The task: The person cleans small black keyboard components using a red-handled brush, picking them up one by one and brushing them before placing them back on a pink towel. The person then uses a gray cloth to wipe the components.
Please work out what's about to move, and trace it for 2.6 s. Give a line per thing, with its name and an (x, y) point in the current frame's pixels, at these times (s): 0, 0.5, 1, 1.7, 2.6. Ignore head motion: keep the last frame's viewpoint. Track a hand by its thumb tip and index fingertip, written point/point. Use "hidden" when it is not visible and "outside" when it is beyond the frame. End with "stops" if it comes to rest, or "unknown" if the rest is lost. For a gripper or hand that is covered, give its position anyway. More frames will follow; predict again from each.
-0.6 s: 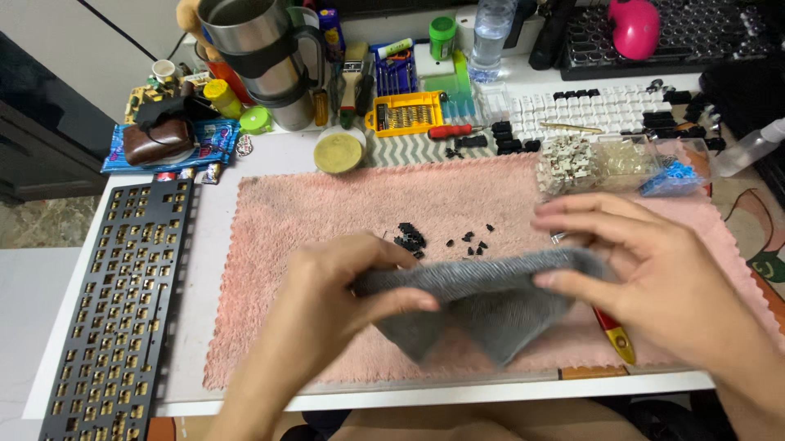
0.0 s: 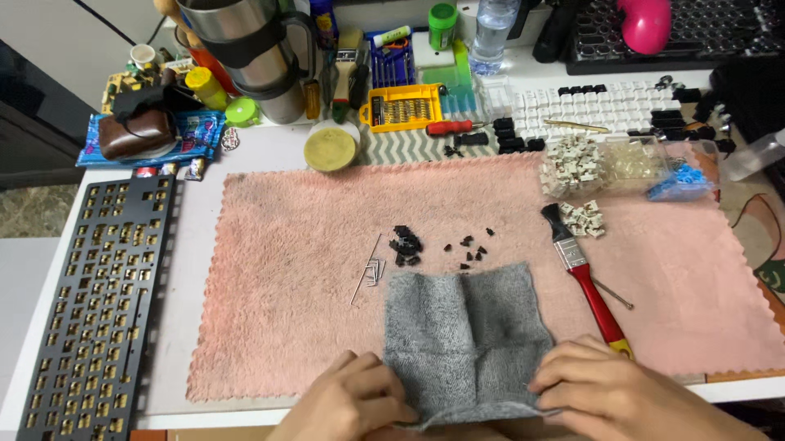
gray cloth: (466, 347) (471, 339) (484, 329) (480, 319) (466, 322)
bunch of small black keyboard components: (470, 250) (470, 250) (470, 250) (477, 229) hidden
left hand: (418, 430)/(416, 416) (413, 386)/(398, 360) (479, 359)/(458, 336) (471, 331)/(456, 312) (449, 275)/(451, 263)
right hand: (540, 425)/(538, 411) (509, 302)/(509, 284) (508, 289)/(498, 300) (456, 240)/(455, 221) (497, 207)/(519, 245)

